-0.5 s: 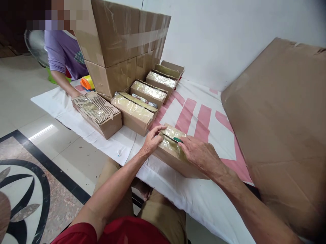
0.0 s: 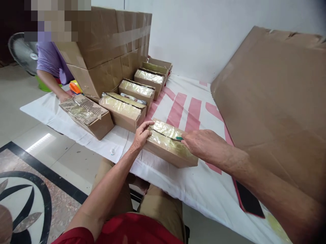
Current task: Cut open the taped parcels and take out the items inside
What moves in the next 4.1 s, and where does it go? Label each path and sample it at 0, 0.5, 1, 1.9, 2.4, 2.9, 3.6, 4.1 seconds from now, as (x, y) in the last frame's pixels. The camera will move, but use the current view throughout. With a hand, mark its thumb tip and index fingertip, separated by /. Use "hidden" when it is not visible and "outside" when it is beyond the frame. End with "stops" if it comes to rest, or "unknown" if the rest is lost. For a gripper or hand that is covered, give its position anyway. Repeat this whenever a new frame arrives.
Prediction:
cardboard parcel with yellowish tape: (170, 144) (171, 145) (172, 146) (175, 147) (170, 145) (168, 143) (175, 149) (176, 145)
green utility knife: (180, 139) (190, 142) (210, 154) (212, 189) stops
left hand: (150, 133)/(154, 124) (150, 134)/(154, 125) (150, 134)/(154, 125) (153, 139)/(151, 129) (152, 140)/(147, 129) (152, 139)/(148, 130) (139, 144)/(142, 134) (153, 153)/(157, 144)
right hand: (186, 141)/(189, 147) (194, 146)/(192, 148) (211, 156)/(210, 157) (207, 170)/(202, 165) (180, 149)/(182, 142) (175, 151)/(177, 144) (180, 176)/(176, 174) (185, 140)/(184, 129)

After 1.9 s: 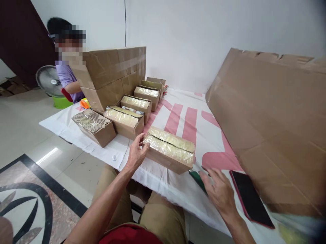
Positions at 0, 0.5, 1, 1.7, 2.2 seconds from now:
cardboard parcel with yellowish tape: (169, 150) (164, 148) (163, 147) (167, 150) (169, 148)
left hand: (149, 143)/(147, 135) (148, 144)/(144, 135) (148, 144)/(144, 136) (136, 148)/(139, 139) (149, 156)/(152, 147)
right hand: (201, 172)/(197, 168) (173, 151)/(175, 145) (169, 154)/(171, 147) (172, 174)/(169, 174) (178, 144)/(176, 134)

